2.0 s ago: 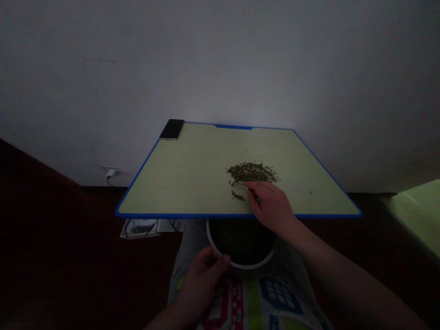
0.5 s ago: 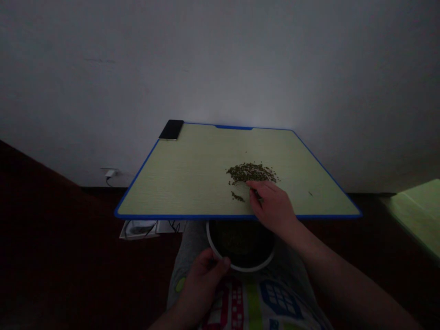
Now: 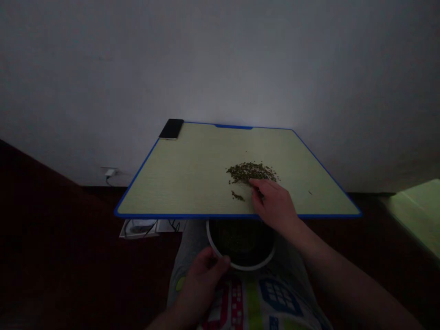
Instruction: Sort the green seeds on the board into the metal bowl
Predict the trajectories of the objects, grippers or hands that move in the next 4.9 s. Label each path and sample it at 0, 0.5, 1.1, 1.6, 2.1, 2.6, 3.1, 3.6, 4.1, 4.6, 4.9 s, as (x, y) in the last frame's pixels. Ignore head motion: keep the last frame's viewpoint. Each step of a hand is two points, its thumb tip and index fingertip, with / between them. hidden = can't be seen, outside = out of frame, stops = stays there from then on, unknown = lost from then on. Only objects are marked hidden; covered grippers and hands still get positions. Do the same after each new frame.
clear plastic protractor: (247, 185) (244, 186) (249, 186) (248, 182) (245, 177) (244, 178) (244, 180) (245, 178) (245, 179) (239, 181) (238, 187)
right hand: (255, 189)/(245, 182) (252, 188)/(242, 183) (256, 189)/(247, 182) (255, 184)/(246, 178) (252, 178)/(243, 173) (252, 179)/(243, 175) (251, 181)/(242, 177) (253, 180)/(244, 175) (251, 180)/(242, 175) (247, 181)/(237, 177) (248, 184)/(238, 181)

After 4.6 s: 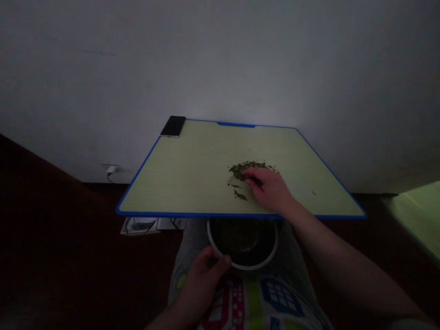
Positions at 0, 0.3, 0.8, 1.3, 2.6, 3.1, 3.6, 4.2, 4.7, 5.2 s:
clear plastic protractor: (241, 180) (240, 186) (249, 181) (237, 187) (235, 200) (236, 201) (237, 204) (256, 199) (270, 207) (289, 194)
metal bowl with green seeds: (243, 240) (242, 241) (242, 241) (241, 240) (241, 240) (241, 240) (241, 240) (240, 241) (234, 238) (236, 236)
small cluster of green seeds: (240, 195) (238, 194) (238, 195) (238, 197) (237, 210) (238, 212) hidden hidden hidden hidden
left hand: (232, 253)/(232, 253) (232, 253)/(232, 255) (231, 253)/(231, 255) (230, 253)/(231, 251) (231, 254)/(231, 253) (231, 253)/(231, 252) (231, 253)/(230, 252) (229, 252)/(226, 253) (223, 248)/(220, 235) (228, 247)/(221, 223)
right hand: (249, 180)/(239, 175) (250, 183)/(240, 180) (255, 184)/(248, 178) (245, 184)/(235, 178) (241, 194)/(229, 191) (242, 197)/(230, 193) (242, 199)/(232, 196) (263, 199)/(255, 192) (280, 206)/(272, 201) (303, 196)/(294, 194)

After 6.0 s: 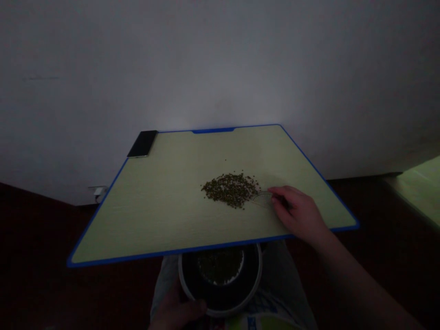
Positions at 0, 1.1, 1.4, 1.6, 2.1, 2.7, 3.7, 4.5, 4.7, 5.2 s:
clear plastic protractor: (264, 198) (257, 205) (249, 220) (245, 229) (245, 220) (245, 209) (269, 204) (258, 203) (254, 206) (249, 202)
right hand: (274, 198)/(266, 194) (268, 205)/(257, 203) (259, 217)/(247, 214) (255, 223)/(243, 220) (247, 247)/(232, 249) (254, 211)/(242, 207) (282, 207)/(275, 203) (268, 206)/(259, 201) (266, 206)/(257, 202) (259, 204)/(248, 199)

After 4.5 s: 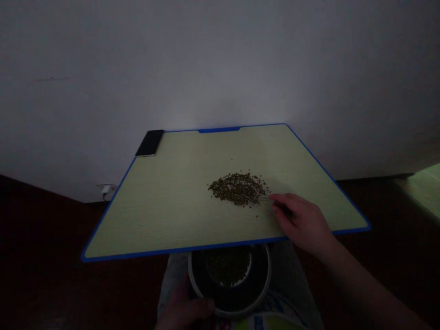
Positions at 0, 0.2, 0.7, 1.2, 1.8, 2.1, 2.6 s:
clear plastic protractor: (265, 203) (261, 205) (256, 202) (249, 203) (239, 220) (229, 242) (231, 209)
left hand: (215, 305)/(212, 252) (215, 306)/(212, 253) (217, 304)/(214, 253) (216, 304)/(213, 256) (218, 304)/(214, 254) (218, 303)/(215, 253) (214, 303)/(211, 261)
right hand: (276, 206)/(266, 201) (274, 206)/(264, 202) (267, 203)/(255, 199) (260, 203)/(248, 199) (249, 217)/(237, 213) (241, 238)/(228, 237) (242, 210)/(231, 205)

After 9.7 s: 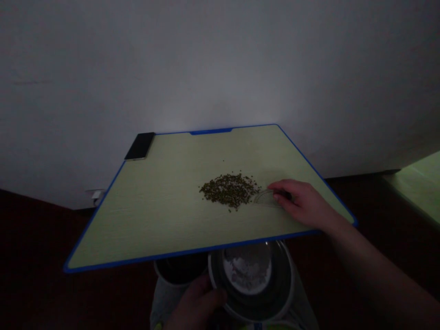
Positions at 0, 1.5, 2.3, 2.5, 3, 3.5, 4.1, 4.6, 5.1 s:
left hand: (233, 293)/(240, 278) (230, 289)/(234, 277) (230, 288)/(235, 274) (230, 287)/(235, 276) stops

